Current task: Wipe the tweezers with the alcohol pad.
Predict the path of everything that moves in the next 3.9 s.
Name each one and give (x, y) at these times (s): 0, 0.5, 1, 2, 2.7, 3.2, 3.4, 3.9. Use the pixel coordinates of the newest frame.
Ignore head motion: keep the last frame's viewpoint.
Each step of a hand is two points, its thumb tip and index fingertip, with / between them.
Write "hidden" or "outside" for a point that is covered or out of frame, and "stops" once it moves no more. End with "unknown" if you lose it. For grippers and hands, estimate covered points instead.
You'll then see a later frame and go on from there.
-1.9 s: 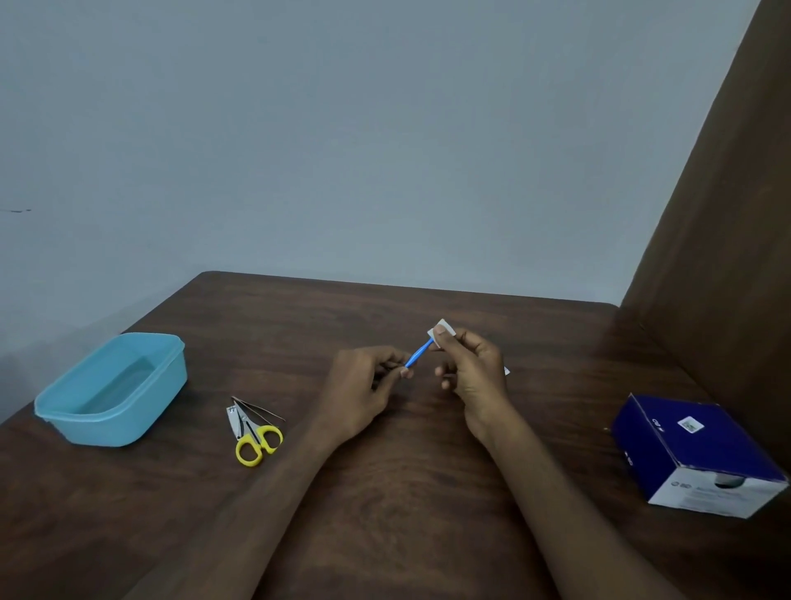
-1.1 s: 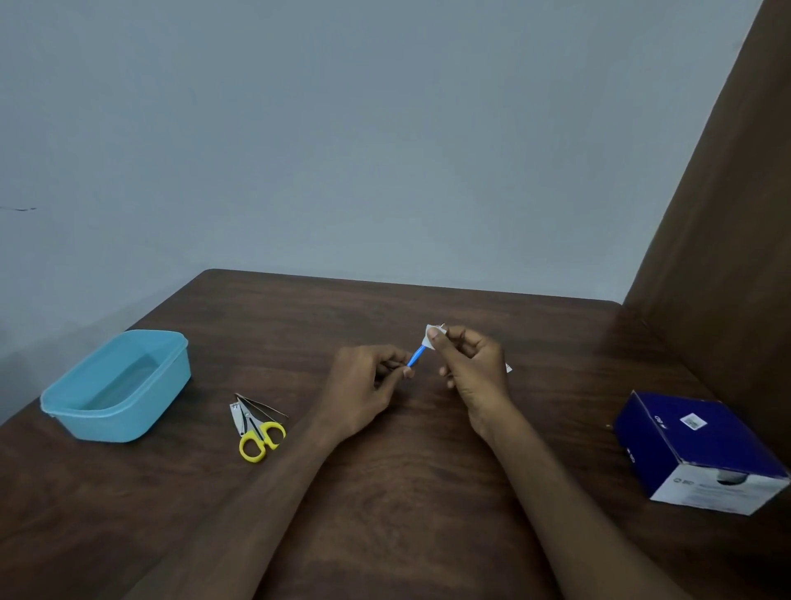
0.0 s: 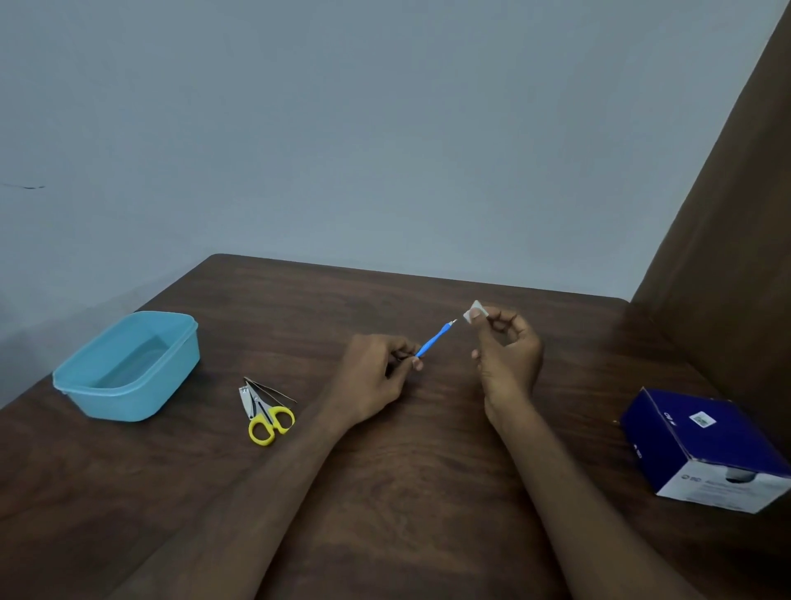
small white alcohol pad: (475, 312) (455, 323) (450, 327) (457, 327) (466, 323) (464, 319) (462, 319) (439, 338)
left hand: (408, 362)/(419, 363) (410, 361)/(420, 359) (403, 360)/(417, 355) (410, 363)/(418, 358) (431, 349)/(422, 363) (431, 344)/(418, 362) stops
right hand: (477, 309)/(482, 316) (456, 315)/(462, 325) (454, 325)/(456, 326) (459, 322)/(461, 326) (470, 319)/(467, 324) (466, 317)/(470, 323) (463, 313)/(471, 327) (437, 330)/(446, 329)

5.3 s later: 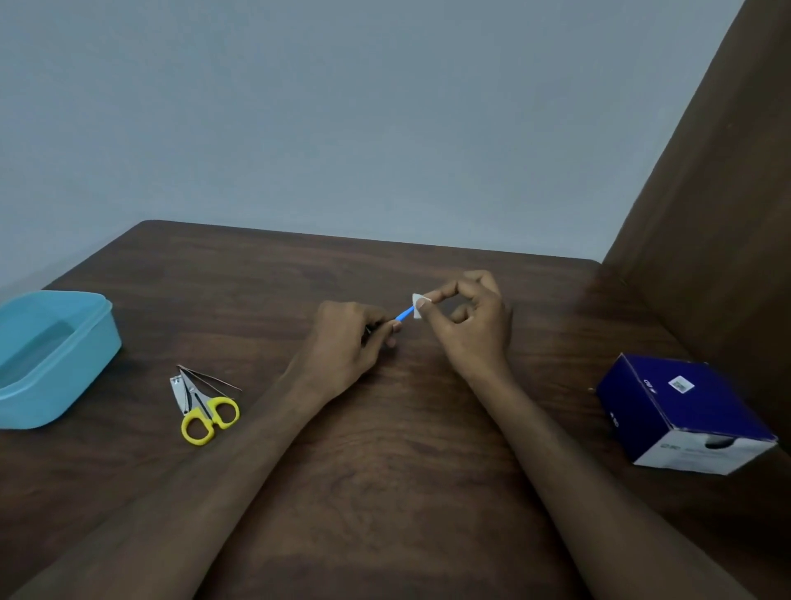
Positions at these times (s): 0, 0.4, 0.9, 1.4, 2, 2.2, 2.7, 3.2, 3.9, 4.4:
small white alcohol pad: (419, 304) (419, 299) (444, 291) (441, 287) (434, 295) (417, 298) (398, 310) (397, 316) (402, 317) (438, 297)
left hand: (395, 321)/(392, 342) (395, 320)/(390, 340) (396, 320)/(391, 341) (392, 318)/(389, 340) (392, 319)/(390, 338) (391, 319)/(389, 336) (392, 318)/(384, 333) (391, 325)/(390, 323) (390, 332)/(381, 332) (397, 319)/(383, 324)
right hand: (417, 297)/(430, 303) (419, 288)/(432, 298) (444, 281)/(456, 297) (443, 277)/(453, 295) (434, 286)/(446, 298) (418, 290)/(430, 301) (405, 308)/(406, 306) (404, 314)/(394, 303) (406, 316)/(394, 304) (440, 291)/(441, 286)

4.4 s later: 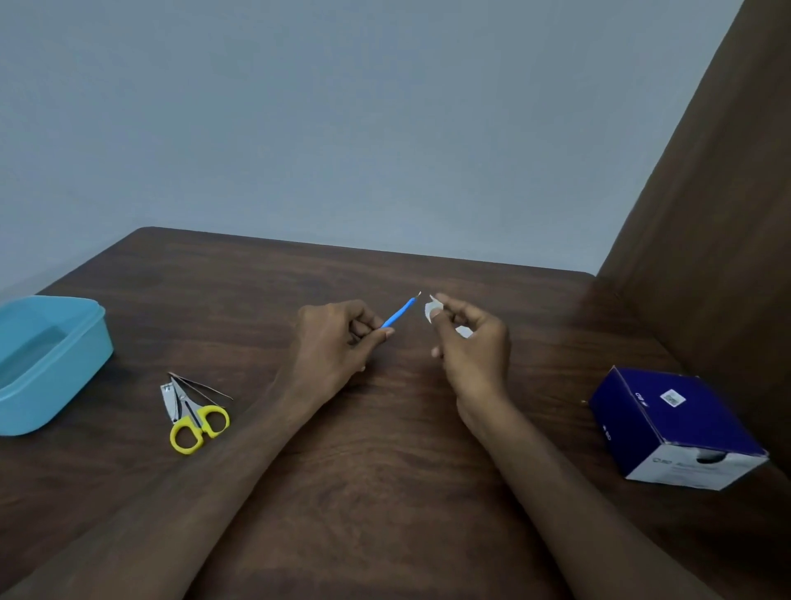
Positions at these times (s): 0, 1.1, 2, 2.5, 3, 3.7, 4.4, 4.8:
blue cuticle tool with metal tip: (393, 318) (390, 306) (394, 315) (390, 323) (393, 324) (391, 319) (411, 311) (400, 313)
small white alcohol pad: (433, 308) (414, 309) (406, 299) (401, 310) (423, 302) (402, 309) (414, 304) (397, 314)
left hand: (391, 329)/(377, 334) (389, 318)/(376, 323) (393, 328)/(377, 334) (392, 338)/(374, 337) (393, 339)/(377, 340) (390, 332)/(375, 338) (394, 325)/(393, 328) (394, 336)/(386, 338)
right hand: (434, 302)/(436, 296) (408, 317)/(414, 313) (403, 314)/(409, 305) (397, 317)/(403, 314) (408, 313)/(422, 299) (393, 325)/(402, 313) (410, 313)/(415, 307) (403, 316)/(402, 312)

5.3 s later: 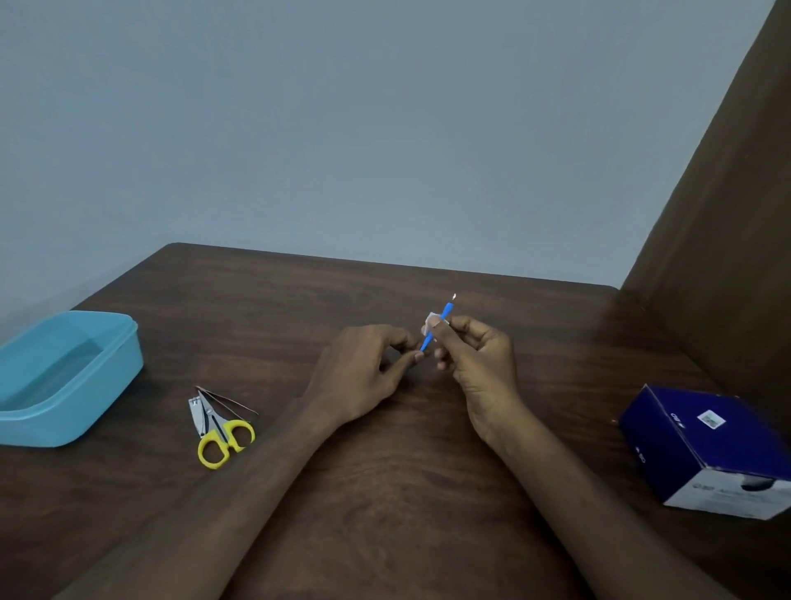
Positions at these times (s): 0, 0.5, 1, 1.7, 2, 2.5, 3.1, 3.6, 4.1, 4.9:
blue cuticle tool with metal tip: (433, 333) (430, 328) (428, 330) (428, 330) (423, 327) (427, 334) (428, 337) (437, 333) (437, 335) (416, 328)
small white alcohol pad: (433, 324) (435, 320) (443, 315) (450, 310) (424, 326) (448, 311) (450, 313) (462, 306) (453, 310) (426, 337)
left hand: (418, 352)/(418, 352) (415, 343)/(407, 342) (411, 340)/(404, 342) (410, 342)/(404, 347) (407, 344)/(398, 350) (412, 356)/(398, 362) (413, 359)/(399, 363) (424, 355)/(416, 363) (422, 352)/(416, 355) (404, 312)/(403, 324)
right hand: (431, 322)/(431, 329) (431, 325)/(437, 325) (433, 323)/(440, 319) (439, 322)/(448, 315) (419, 339)/(425, 333) (445, 315)/(450, 310) (447, 312)/(446, 318) (460, 309)/(464, 313) (451, 313)/(451, 319) (428, 332)/(422, 324)

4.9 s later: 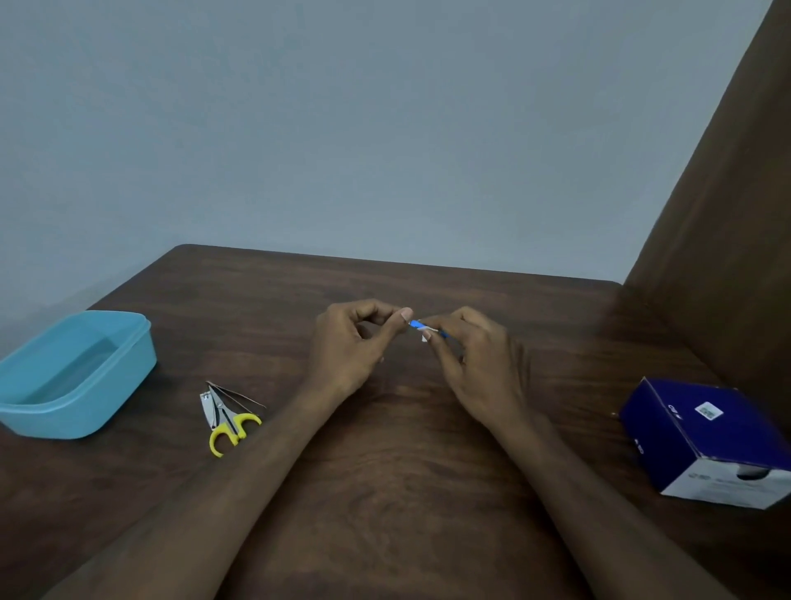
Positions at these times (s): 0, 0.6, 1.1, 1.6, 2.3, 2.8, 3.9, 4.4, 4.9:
blue cuticle tool with metal tip: (418, 324) (424, 327) (445, 325) (444, 324) (443, 324) (443, 310) stops
small white alcohol pad: (428, 333) (426, 328) (436, 319) (442, 323) (453, 323) (475, 298) (455, 304) (447, 311) (459, 295)
left hand: (406, 308)/(405, 320) (409, 314)/(407, 327) (414, 318)/(408, 322) (411, 320)/(408, 321) (418, 323)/(414, 323) (412, 319)/(410, 325) (422, 332)/(410, 337) (420, 333)/(417, 338) (409, 330)/(406, 335)
right hand: (430, 328)/(424, 320) (429, 326)/(436, 319) (437, 316)/(442, 317) (443, 324)/(441, 316) (453, 321)/(454, 307) (471, 296)/(460, 296) (453, 301)/(454, 307) (433, 316)/(439, 307) (459, 295)/(466, 310)

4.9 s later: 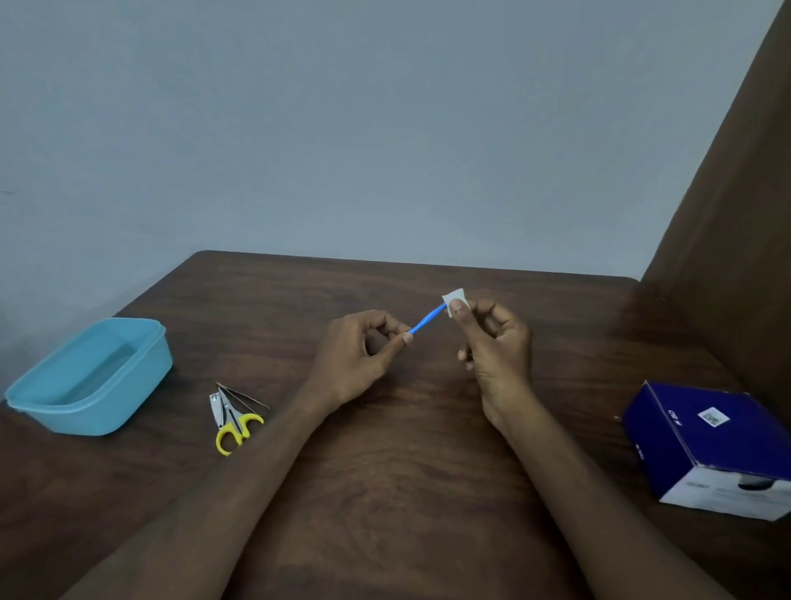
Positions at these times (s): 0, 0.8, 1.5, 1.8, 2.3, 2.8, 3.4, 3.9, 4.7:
blue cuticle tool with metal tip: (435, 313) (440, 317) (447, 321) (448, 322) (450, 324) (449, 329) (441, 331) (440, 334) (430, 349)
small white alcohol pad: (455, 301) (437, 322) (438, 328) (460, 308) (456, 314) (445, 330) (443, 331) (455, 324) (432, 350)
left hand: (407, 335)/(404, 340) (417, 336)/(415, 336) (427, 344)/(417, 345) (431, 343)/(417, 344) (427, 343)/(409, 345) (430, 347)/(418, 352) (423, 351)/(410, 355) (421, 354)/(410, 354) (413, 371)/(399, 370)
right hand: (455, 301)/(462, 315) (434, 316)/(451, 326) (435, 327)/(440, 330) (459, 307)/(444, 328) (452, 308)/(445, 331) (439, 328)/(450, 345) (437, 331)/(443, 333) (448, 318)/(452, 326) (425, 347)/(436, 336)

